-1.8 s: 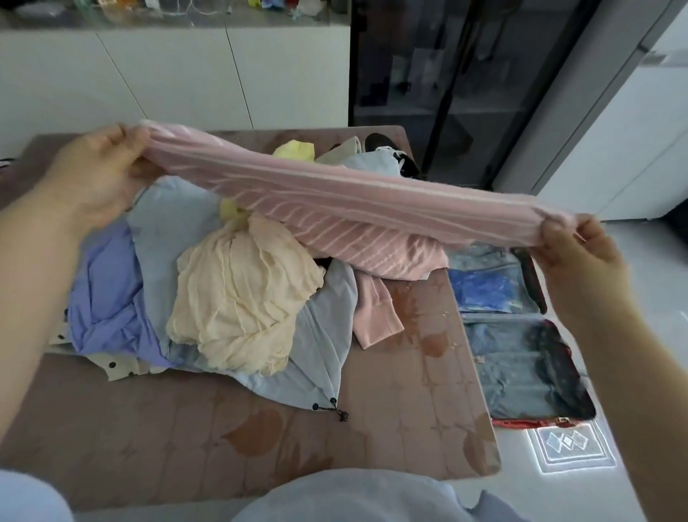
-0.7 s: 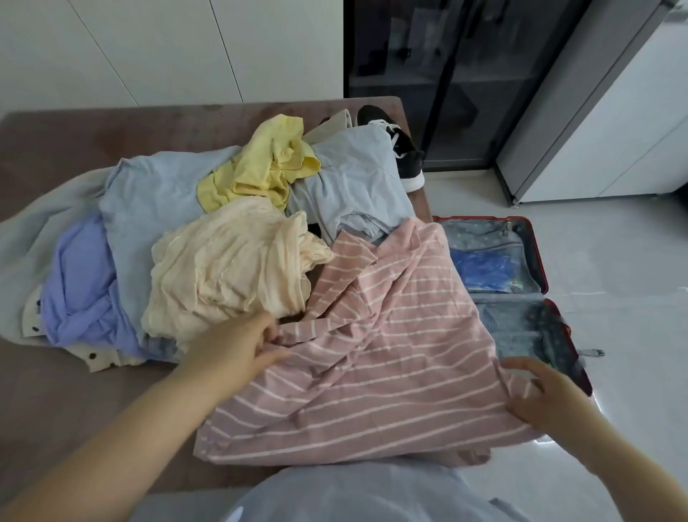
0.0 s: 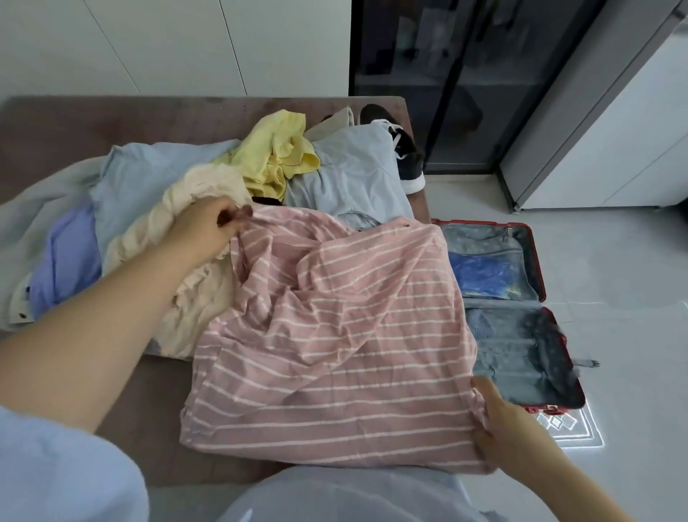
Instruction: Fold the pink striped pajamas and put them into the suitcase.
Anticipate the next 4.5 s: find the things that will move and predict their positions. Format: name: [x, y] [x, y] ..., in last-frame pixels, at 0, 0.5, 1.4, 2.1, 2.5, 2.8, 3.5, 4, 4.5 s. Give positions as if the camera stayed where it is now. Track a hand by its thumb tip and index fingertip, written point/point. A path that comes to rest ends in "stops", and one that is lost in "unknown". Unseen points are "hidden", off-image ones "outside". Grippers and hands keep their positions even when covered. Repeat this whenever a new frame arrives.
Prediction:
pink striped pajamas: [339, 344] [347, 350] [354, 359] [352, 350] [338, 347] [335, 351] [295, 288] [300, 286] [302, 280]
left hand: [243, 223]/[238, 221] [317, 281]/[303, 237] [230, 275]/[251, 269] [287, 218]/[283, 218] [206, 230]/[228, 192] [190, 217]/[240, 209] [153, 180]/[167, 162] [196, 199]/[194, 195] [191, 182]/[181, 198]
right hand: [474, 422]/[467, 384] [341, 269]/[340, 227] [421, 311]/[420, 303] [460, 257]/[455, 245] [396, 281]/[375, 257] [396, 306]/[392, 291] [396, 230]/[394, 211] [414, 237]/[412, 238] [393, 220]/[393, 214]

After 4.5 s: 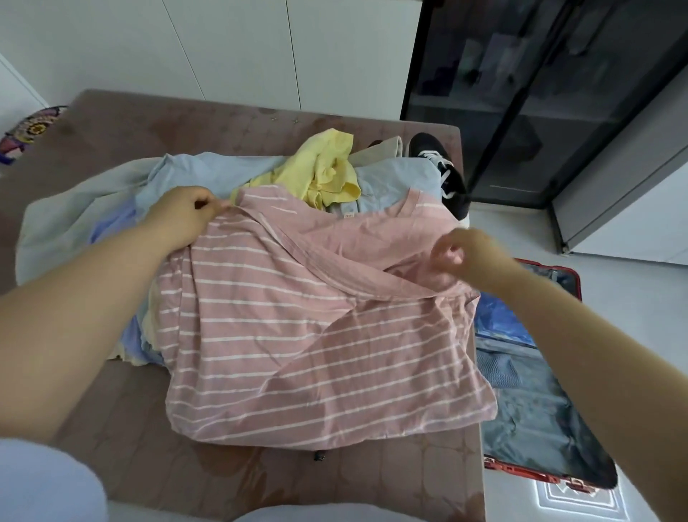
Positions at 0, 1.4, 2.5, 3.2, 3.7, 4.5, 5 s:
pink striped pajamas: [323, 317] [323, 321] [329, 312] [324, 317] [325, 315] [321, 308] [317, 302]
left hand: [228, 201]/[216, 217] [192, 184]/[195, 183] [177, 193]/[180, 195] [205, 208]/[196, 206] [262, 215]/[234, 219] [218, 203]/[212, 189] [393, 380]/[402, 331]
right hand: [429, 267]/[430, 261] [451, 273]/[452, 263] [502, 233]/[509, 230] [469, 208]/[473, 211] [430, 238]/[442, 208] [446, 234]/[462, 198] [475, 387]/[484, 393]

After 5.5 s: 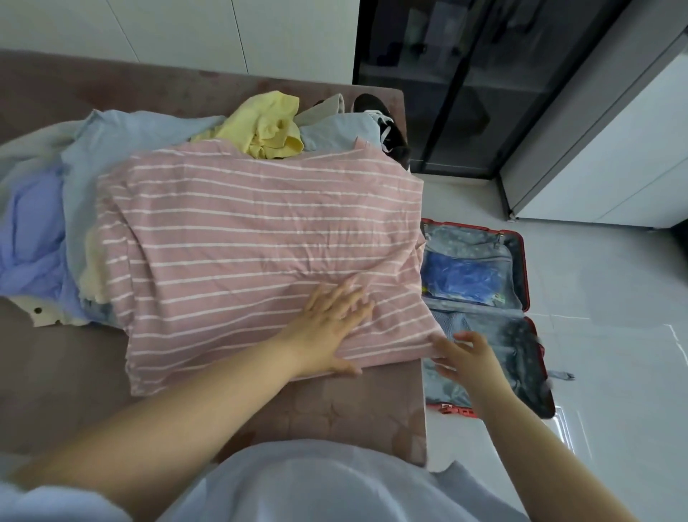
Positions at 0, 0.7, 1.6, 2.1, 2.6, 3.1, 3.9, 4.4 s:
pink striped pajamas: [269, 258] [269, 266] [214, 263] [229, 265] [230, 265] [230, 265] [194, 277] [213, 269]
left hand: [364, 366]/[375, 295] [386, 379]/[395, 341] [177, 334]/[171, 315] [185, 334]/[191, 309] [194, 356]/[201, 300] [194, 364]/[209, 307] [161, 385]/[145, 345] [175, 409]/[197, 366]
right hand: [431, 337]/[444, 339] [434, 337]/[438, 355] [181, 390]/[172, 357] [301, 317]/[309, 287] [348, 284]/[351, 233] [367, 275]/[361, 265] [177, 157]/[194, 166] [274, 385]/[259, 350]

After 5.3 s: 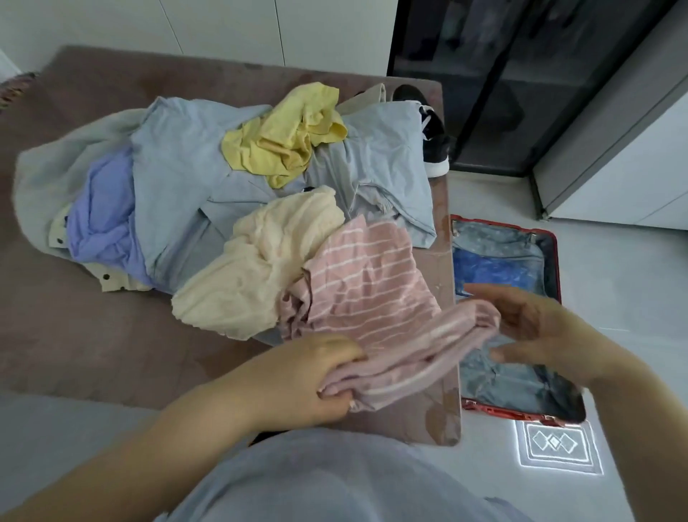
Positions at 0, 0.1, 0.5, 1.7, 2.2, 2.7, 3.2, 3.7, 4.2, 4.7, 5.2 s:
pink striped pajamas: [376, 317] [377, 310] [360, 287] [399, 316] [398, 312] [402, 317] [400, 311] [410, 336] [513, 352] [626, 348] [549, 331]
left hand: [353, 389]/[349, 377] [346, 367]/[337, 358] [298, 235]/[304, 212] [383, 323]/[385, 285] [355, 387]/[369, 332] [363, 303]/[368, 298] [375, 296]/[365, 269] [367, 318]/[352, 291] [479, 330]/[471, 301] [595, 332]/[583, 312] [530, 322]/[519, 311]
right hand: [489, 375]/[457, 306] [458, 333]/[449, 297] [396, 221]/[392, 221] [413, 327]/[420, 281] [440, 364]/[425, 338] [461, 357]/[453, 317] [453, 291]/[462, 305] [452, 332]/[456, 344] [559, 356]/[553, 363] [675, 349]/[664, 352] [584, 335]/[576, 339]

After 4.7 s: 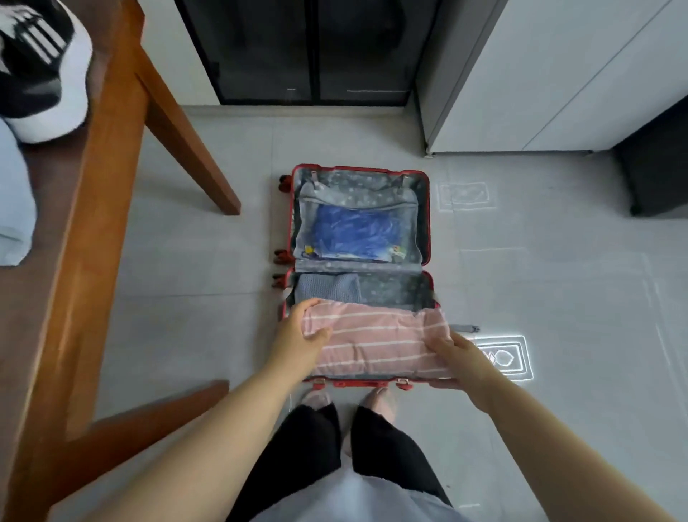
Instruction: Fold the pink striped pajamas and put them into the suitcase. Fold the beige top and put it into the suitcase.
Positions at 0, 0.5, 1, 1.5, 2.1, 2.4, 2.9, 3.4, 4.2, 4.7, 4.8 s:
pink striped pajamas: [374, 341] [398, 291] [379, 292] stops
left hand: [329, 330]/[323, 302] [376, 285]/[367, 274] [361, 306]/[359, 284] [342, 296]/[327, 260] outside outside outside outside outside outside unknown
right hand: [426, 336]/[422, 338] [431, 292]/[426, 297] [390, 310]/[395, 292] [381, 299]/[379, 264] [6, 428]/[20, 358] outside outside outside outside outside outside

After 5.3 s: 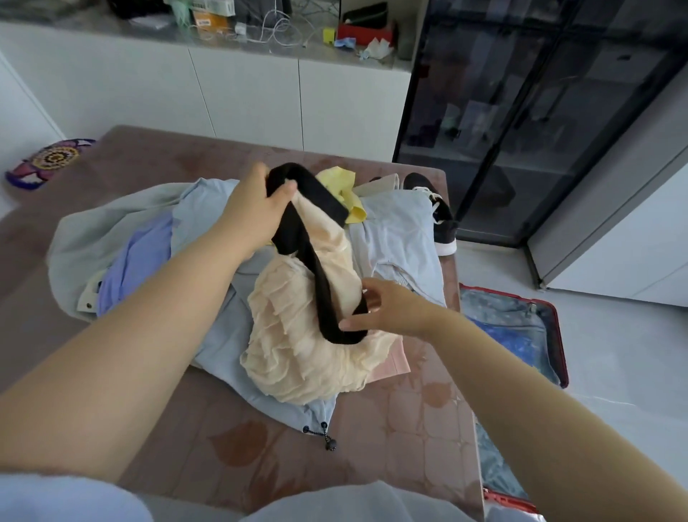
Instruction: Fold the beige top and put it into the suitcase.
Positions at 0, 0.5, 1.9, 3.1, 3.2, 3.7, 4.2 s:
beige ruffled top with black collar: [312, 307] [319, 314] [375, 302] [334, 305] [337, 303] [337, 301] [345, 303]
left hand: [291, 174]/[278, 182] [302, 215]/[287, 211] [265, 238]/[268, 248] [292, 344]/[301, 313] [295, 339]/[300, 305] [277, 309]/[279, 304] [273, 220]/[275, 199]
right hand: [340, 327]/[347, 309] [370, 308]/[377, 307] [458, 255]/[447, 239] [440, 268]/[439, 274] [452, 247]/[460, 246] [399, 332]/[405, 335] [436, 271]/[442, 254]

